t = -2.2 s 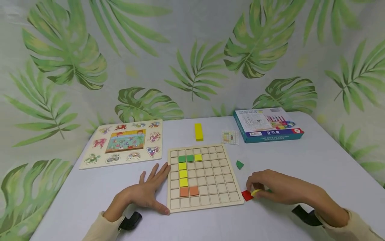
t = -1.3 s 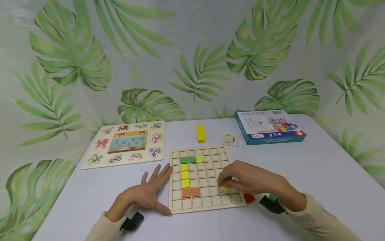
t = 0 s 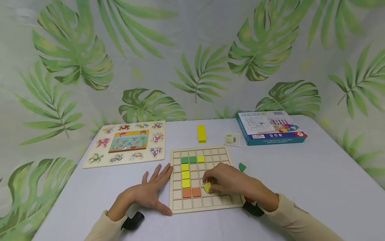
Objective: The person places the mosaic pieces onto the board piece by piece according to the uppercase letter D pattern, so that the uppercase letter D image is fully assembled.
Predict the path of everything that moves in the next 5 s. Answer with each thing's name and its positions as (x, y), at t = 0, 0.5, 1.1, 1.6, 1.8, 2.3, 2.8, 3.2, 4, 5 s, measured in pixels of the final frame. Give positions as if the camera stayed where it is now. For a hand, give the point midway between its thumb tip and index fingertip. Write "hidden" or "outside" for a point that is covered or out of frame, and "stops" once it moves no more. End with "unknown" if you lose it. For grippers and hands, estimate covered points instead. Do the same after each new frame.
right hand: (208, 188) (208, 191) (207, 190) (207, 190) (207, 190) (217, 189) (236, 189) (248, 193) (260, 199) (273, 198)

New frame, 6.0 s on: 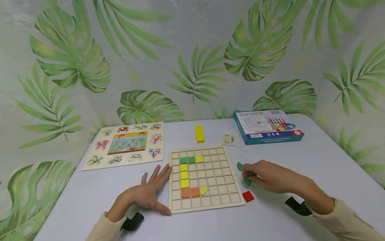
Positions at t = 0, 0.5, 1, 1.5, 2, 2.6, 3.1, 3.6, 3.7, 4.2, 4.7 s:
green quarter-circle tile: (247, 181) (228, 176) (213, 179) stops
right hand: (247, 179) (229, 175) (215, 176) (214, 179) (212, 181) (211, 181) (211, 179) (228, 188) (232, 191) (251, 197) (251, 197)

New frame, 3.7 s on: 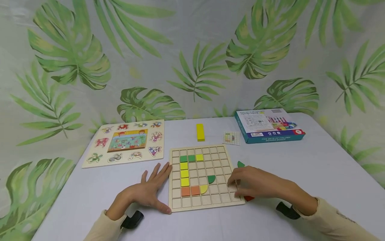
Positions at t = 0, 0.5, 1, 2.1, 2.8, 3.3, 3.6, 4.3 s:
red square tile: (248, 197) (248, 197) (248, 196) (234, 182) (211, 172) stops
right hand: (233, 191) (252, 197) (252, 197) (237, 184) (215, 172) (213, 172) (215, 173) (223, 165)

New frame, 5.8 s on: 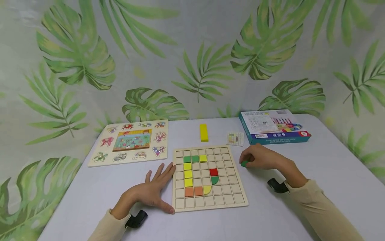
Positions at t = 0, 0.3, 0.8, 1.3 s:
green quarter-circle tile: (244, 163) (243, 160) (234, 160) (216, 162)
right hand: (244, 164) (243, 160) (234, 158) (218, 160)

